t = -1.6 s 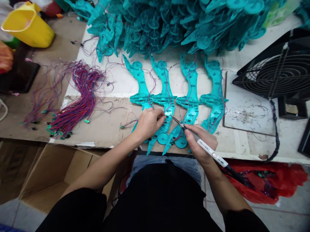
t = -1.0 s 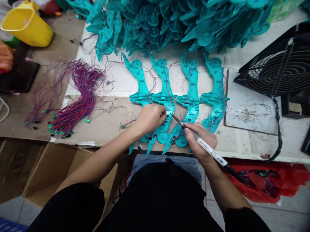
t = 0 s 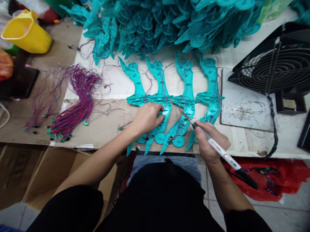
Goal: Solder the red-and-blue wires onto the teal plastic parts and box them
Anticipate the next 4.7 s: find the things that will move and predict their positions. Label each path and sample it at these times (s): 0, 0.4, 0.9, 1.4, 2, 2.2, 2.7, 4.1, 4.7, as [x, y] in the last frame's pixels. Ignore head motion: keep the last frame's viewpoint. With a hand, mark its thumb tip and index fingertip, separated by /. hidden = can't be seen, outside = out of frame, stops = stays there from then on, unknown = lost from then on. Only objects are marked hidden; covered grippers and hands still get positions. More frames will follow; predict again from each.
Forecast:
white-handled soldering iron: [216, 146] [219, 150] [203, 151] [202, 148] [200, 147] [200, 147] [196, 147] [237, 155] [239, 151]
left hand: [162, 114]/[163, 112] [167, 116]/[168, 118] [157, 122]/[160, 122] [154, 120]/[157, 121] [154, 120]/[157, 119] [155, 121]/[156, 122] [155, 121]/[156, 123] [179, 128]/[174, 125] [181, 115]/[179, 116]
right hand: [196, 127]/[196, 121] [196, 130]/[196, 123] [182, 135]/[179, 130] [181, 133]/[179, 127] [179, 132]/[177, 127] [179, 133]/[175, 128] [175, 134]/[171, 130] [215, 135]/[215, 128] [216, 130]/[216, 122]

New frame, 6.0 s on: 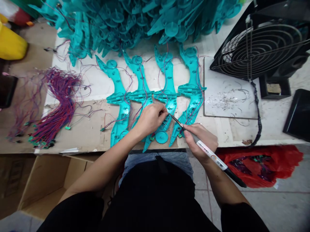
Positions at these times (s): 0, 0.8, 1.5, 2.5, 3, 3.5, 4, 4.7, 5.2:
white-handled soldering iron: [203, 147] [212, 149] [212, 148] [196, 142] [200, 150] [198, 153] [210, 153] [217, 151] [199, 152]
left hand: [165, 112]/[166, 115] [164, 113]/[165, 115] [161, 125]/[159, 127] [157, 118]/[159, 120] [157, 119]/[159, 122] [157, 119]/[159, 122] [156, 120]/[159, 122] [157, 118]/[158, 119] [159, 120]/[159, 122]
right hand: [185, 131]/[181, 126] [191, 131]/[190, 124] [191, 131]/[190, 122] [179, 134]/[176, 117] [180, 136]/[175, 133] [178, 138]/[173, 135] [189, 135]/[184, 131] [196, 133]/[193, 129] [179, 137]/[174, 134]

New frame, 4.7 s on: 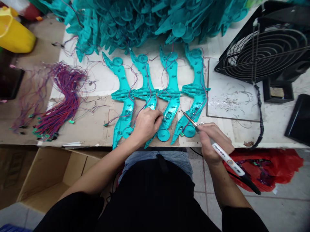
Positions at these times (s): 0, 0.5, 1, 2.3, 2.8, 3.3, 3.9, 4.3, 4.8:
white-handled soldering iron: [219, 150] [202, 150] [236, 146] [210, 122] [214, 123] [215, 122] [219, 132] [236, 138] [220, 126]
left hand: [161, 116]/[161, 118] [162, 118]/[162, 120] [179, 116]/[175, 112] [188, 118]/[186, 119] [193, 112]/[197, 108] [198, 108]/[197, 109] [198, 108]/[198, 111] [198, 108]/[197, 111] [198, 102]/[195, 105]
right hand: [199, 132]/[196, 127] [182, 135]/[178, 132] [228, 129]/[218, 117] [206, 112]/[200, 100] [208, 112]/[204, 101] [209, 111]/[207, 100] [207, 120]/[207, 111] [223, 123]/[226, 111] [209, 112]/[208, 104]

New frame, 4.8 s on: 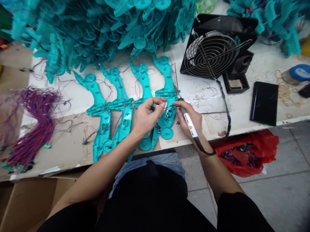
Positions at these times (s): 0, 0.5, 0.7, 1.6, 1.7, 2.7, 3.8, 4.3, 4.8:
white-handled soldering iron: [188, 121] [203, 134] [205, 142] [202, 142] [203, 143] [236, 136] [202, 147] [200, 146] [203, 147]
left hand: [164, 102]/[163, 105] [167, 109]/[168, 112] [167, 110]/[168, 112] [166, 109]/[168, 112] [166, 109]/[168, 112] [168, 111]/[168, 113] [162, 116]/[163, 118] stops
right hand: [177, 109]/[174, 102] [188, 119]/[189, 109] [190, 126]/[186, 120] [187, 127]/[181, 123] [188, 127]/[182, 123] [226, 117]/[221, 113] [187, 131]/[181, 127] [184, 132]/[178, 129] [187, 131]/[182, 128]

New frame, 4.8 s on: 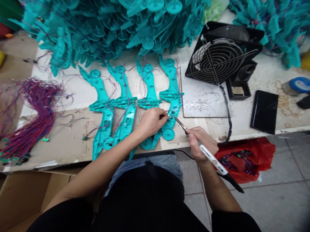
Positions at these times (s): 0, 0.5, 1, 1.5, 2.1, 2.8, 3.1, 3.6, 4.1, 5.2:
white-handled soldering iron: [205, 150] [205, 143] [204, 150] [206, 152] [207, 143] [176, 112] [182, 129] [159, 118] [160, 125] [165, 134]
teal bow-shaped plastic part: [126, 102] [126, 102] [126, 102] [126, 102] [126, 102] [126, 100] [125, 100] [121, 100] [121, 103] [123, 94]
teal bow-shaped plastic part: [151, 102] [151, 102] [151, 102] [151, 102] [151, 102] [151, 102] [151, 102] [147, 101] [144, 104] [148, 113]
teal bow-shaped plastic part: [173, 95] [173, 95] [173, 95] [173, 95] [173, 95] [171, 92] [166, 104] [148, 99] [145, 104] [151, 114]
left hand: [165, 116]/[167, 119] [166, 117]/[168, 119] [166, 116]/[167, 119] [166, 116]/[167, 119] [166, 116]/[167, 119] [142, 108]/[138, 99] [126, 111]/[124, 104] [132, 118]/[130, 109] [126, 117]/[130, 115] unknown
right hand: [190, 134]/[185, 130] [192, 129]/[189, 120] [188, 133]/[183, 129] [190, 133]/[186, 127] [196, 129]/[193, 119] [169, 107]/[172, 97] [166, 122]/[175, 110] [146, 115]/[156, 99] [142, 123]/[153, 104] [153, 130]/[160, 117]

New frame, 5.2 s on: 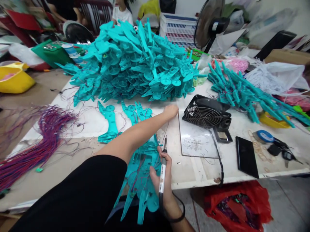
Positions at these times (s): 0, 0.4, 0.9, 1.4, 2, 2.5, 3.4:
white-handled soldering iron: [163, 173] [165, 171] [152, 165] [144, 180] [117, 160] [124, 186] [131, 184]
teal bow-shaped plastic part: [112, 135] [112, 135] [112, 135] [112, 135] [104, 135] [115, 148] [120, 149]
teal bow-shaped plastic part: [137, 142] [137, 142] [120, 144] [113, 154] [81, 150] [90, 163] [101, 158]
teal bow-shaped plastic part: [147, 148] [149, 145] [136, 139] [133, 142] [108, 136] [116, 147] [122, 147]
teal bow-shaped plastic part: [150, 150] [152, 145] [137, 141] [130, 145] [105, 139] [111, 150] [118, 149]
right hand: [152, 167]/[159, 155] [153, 163]/[160, 151] [137, 159]/[146, 143] [125, 172]/[142, 153] [96, 160]/[114, 140] [104, 179]/[125, 159] [113, 174]/[132, 159]

